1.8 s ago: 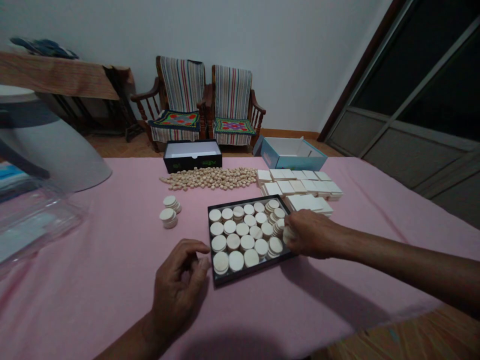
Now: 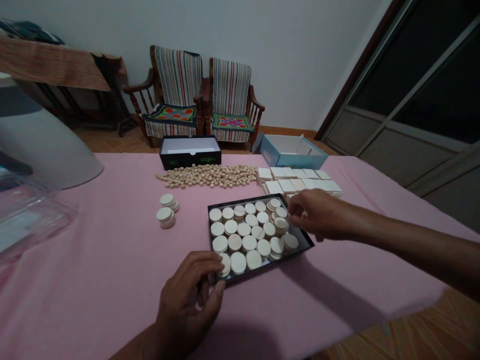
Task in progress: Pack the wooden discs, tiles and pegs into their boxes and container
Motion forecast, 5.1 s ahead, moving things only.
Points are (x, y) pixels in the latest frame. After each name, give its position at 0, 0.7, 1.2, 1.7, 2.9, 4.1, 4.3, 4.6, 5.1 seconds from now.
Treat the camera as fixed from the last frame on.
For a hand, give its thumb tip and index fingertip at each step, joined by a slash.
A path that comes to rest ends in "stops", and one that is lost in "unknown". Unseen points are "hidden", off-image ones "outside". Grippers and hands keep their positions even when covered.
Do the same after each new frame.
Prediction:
stack of wooden discs: (165, 215) (165, 215) (165, 215) (162, 218) (160, 219) (213, 199) (210, 198) (213, 199) (223, 198)
left hand: (218, 281)/(224, 271) (218, 278)/(223, 279) (155, 227)/(152, 217) (176, 222)/(166, 218) (172, 220)/(166, 220) (219, 206)/(214, 201) (215, 204)/(212, 199) (217, 205)/(214, 199) (227, 205)/(224, 198)
right hand: (293, 224)/(297, 228) (288, 218)/(290, 229) (283, 195)/(275, 204) (278, 206)/(274, 207) (266, 206)/(259, 204) (278, 201)/(271, 198) stops

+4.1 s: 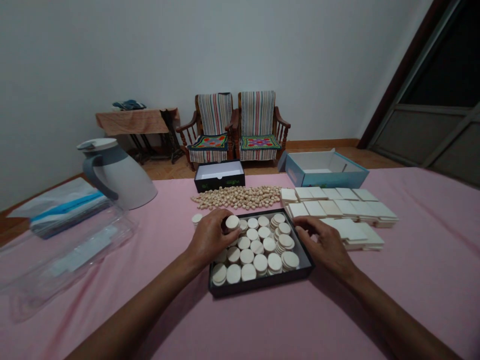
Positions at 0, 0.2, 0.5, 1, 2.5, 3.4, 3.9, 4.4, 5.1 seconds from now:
stack of wooden discs: (233, 222) (230, 221) (233, 221) (243, 221) (243, 224) (226, 227) stops
left hand: (237, 229)/(233, 224) (235, 227)/(232, 222) (237, 228)/(234, 221) (246, 228)/(243, 221) (242, 225)/(244, 217) (207, 248)/(210, 245) (207, 248)/(210, 245) (207, 247)/(211, 244) (214, 250)/(212, 230)
right hand: (299, 228)/(293, 223) (301, 229)/(293, 223) (301, 230)/(292, 224) (300, 229)/(292, 225) (300, 226)/(295, 220) (257, 223)/(258, 218) (266, 223)/(264, 217) (288, 221)/(281, 215) (295, 220)/(284, 220)

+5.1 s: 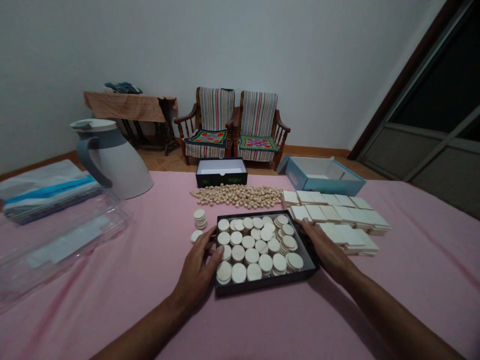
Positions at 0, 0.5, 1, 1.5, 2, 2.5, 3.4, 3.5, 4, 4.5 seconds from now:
right hand: (303, 222)/(290, 222) (293, 221)/(284, 219) (282, 225)/(283, 222) (281, 230)/(280, 224) (277, 231)/(282, 223) (272, 232)/(284, 230) (283, 244)/(283, 231) (282, 245)/(282, 231) (280, 246)/(282, 230) (273, 239)/(286, 232)

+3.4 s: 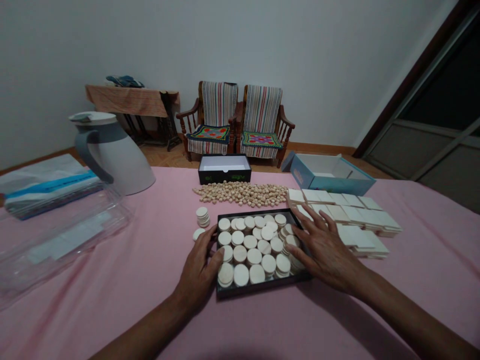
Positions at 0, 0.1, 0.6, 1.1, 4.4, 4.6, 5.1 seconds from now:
right hand: (289, 246)/(288, 231) (288, 246)/(287, 231) (286, 247)/(288, 230) (278, 239)/(291, 232) unknown

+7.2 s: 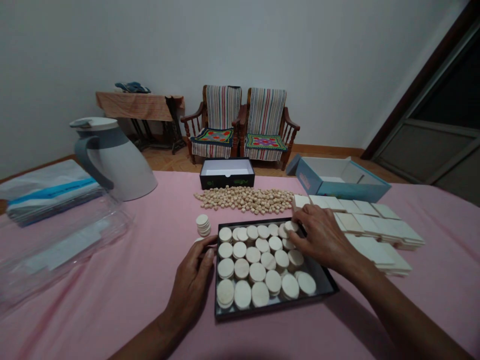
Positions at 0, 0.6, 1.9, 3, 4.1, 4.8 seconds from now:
small bunch of wooden discs: (291, 228) (284, 221) (275, 231) (252, 233) stops
right hand: (292, 230)/(295, 226) (287, 228)/(284, 222) (284, 235)/(278, 234) (256, 236)/(252, 237) (258, 235)/(255, 236) (284, 236)/(272, 240)

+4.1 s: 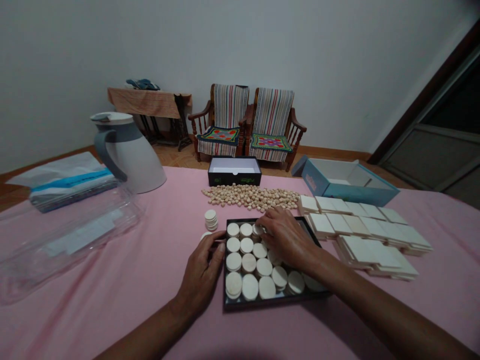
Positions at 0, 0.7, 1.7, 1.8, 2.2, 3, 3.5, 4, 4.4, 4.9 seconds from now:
right hand: (265, 231)/(262, 232) (291, 234)/(279, 237) (304, 236)/(291, 239) (306, 232)/(293, 233) (310, 231)/(297, 231) (310, 234)/(305, 240) (292, 242)/(277, 242) (299, 242)/(283, 238) (311, 251)/(295, 244) (310, 252)/(297, 246)

